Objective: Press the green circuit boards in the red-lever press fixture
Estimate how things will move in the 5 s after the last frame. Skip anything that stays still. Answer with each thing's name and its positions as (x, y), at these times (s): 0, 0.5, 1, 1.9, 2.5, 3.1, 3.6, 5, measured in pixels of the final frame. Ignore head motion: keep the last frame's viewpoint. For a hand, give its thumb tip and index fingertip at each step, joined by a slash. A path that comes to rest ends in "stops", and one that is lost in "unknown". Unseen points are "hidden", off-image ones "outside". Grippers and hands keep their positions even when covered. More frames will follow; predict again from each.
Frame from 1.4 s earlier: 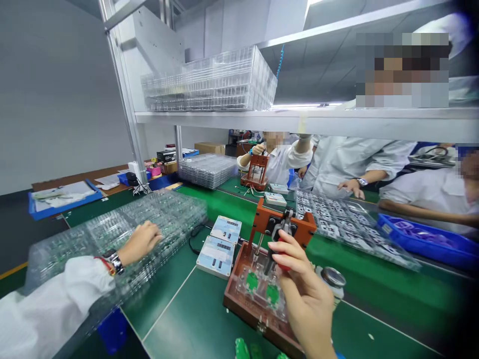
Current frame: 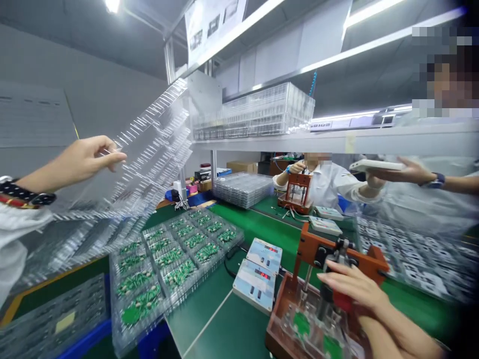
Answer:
clear plastic tray: (123, 189) outside (244, 10) (248, 101) (237, 107) (234, 102) hidden hidden

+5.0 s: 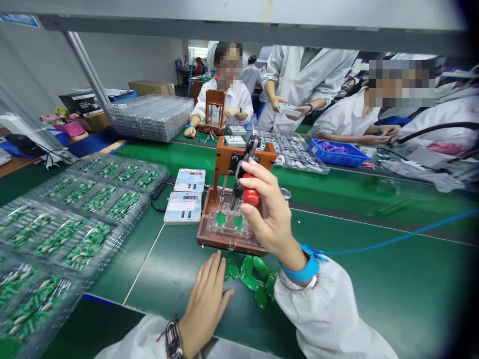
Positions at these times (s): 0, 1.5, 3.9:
red-handled press lever: (251, 192) (256, 114) (256, 114)
green circuit board: (224, 270) (217, 272) (210, 237)
green circuit board: (233, 268) (233, 268) (223, 237)
left hand: (228, 287)/(227, 259) (211, 280)/(225, 265) (222, 245)/(227, 238)
right hand: (243, 205)/(237, 185) (281, 127)/(281, 123) (304, 189)/(301, 183)

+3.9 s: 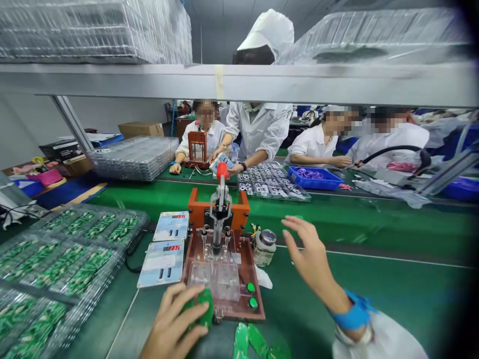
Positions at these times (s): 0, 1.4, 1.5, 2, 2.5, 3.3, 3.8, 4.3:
green circuit board: (189, 309) (203, 280) stops
green circuit board: (205, 307) (227, 278) (227, 278) (224, 282) (224, 283) (225, 284) (226, 283) hidden
left hand: (202, 322)/(209, 309) (204, 290)/(208, 273) (204, 289)/(210, 273) (204, 289)/(209, 269) (202, 288)/(208, 267) (200, 289)/(202, 254) (167, 254)/(171, 242) (177, 265)/(179, 234)
right hand: (285, 234)/(282, 226) (229, 287)/(222, 273) (229, 287)/(222, 275) (227, 291)/(219, 278) (228, 291)/(221, 278) (225, 292)/(221, 279) (261, 167)/(250, 163) (194, 269)/(160, 278)

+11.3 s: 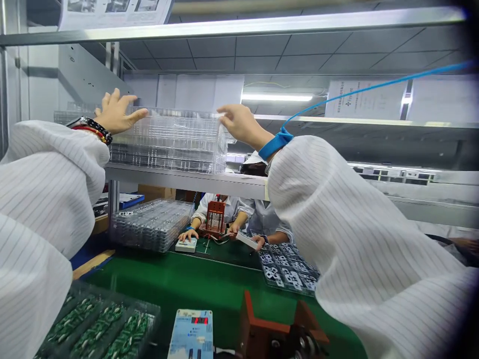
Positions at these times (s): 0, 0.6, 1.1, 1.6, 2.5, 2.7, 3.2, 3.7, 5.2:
clear plastic tray: (153, 125) (148, 123) (150, 129) (152, 123) (167, 141) hidden hidden hidden hidden
red-handled press lever: outside outside outside outside outside outside outside outside (283, 276)
left hand: (151, 109)/(135, 98) (138, 101)/(117, 104) (140, 114)/(119, 116) (153, 115)/(125, 106) outside outside unknown
right hand: (221, 119)/(214, 113) (197, 119)/(194, 110) (200, 129)/(196, 118) (218, 109)/(218, 128) outside outside outside outside outside

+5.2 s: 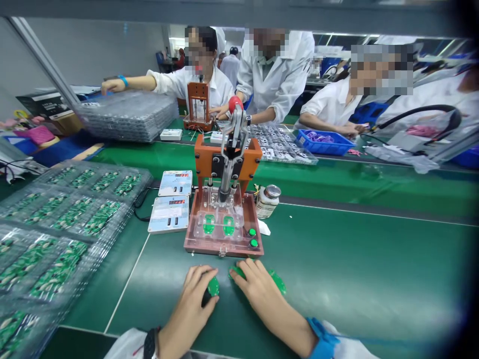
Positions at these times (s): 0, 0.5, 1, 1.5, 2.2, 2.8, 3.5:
green circuit board: (209, 224) (209, 224) (208, 223) (244, 208) (319, 178) (319, 178) hidden
green circuit board: (229, 226) (226, 226) hidden hidden (324, 175) (324, 175) hidden
green circuit board: (213, 287) (214, 287) (203, 277) (188, 264) (216, 232) (209, 225) (209, 224)
green circuit board: (239, 271) (225, 281) (231, 273) (238, 261) (254, 241) (229, 227) (228, 225)
right hand: (232, 277)/(229, 272) (225, 234)/(220, 225) (210, 234)/(200, 226) (241, 266)/(228, 249) (251, 218)/(244, 213) (224, 234)/(219, 225) (280, 118)/(270, 113)

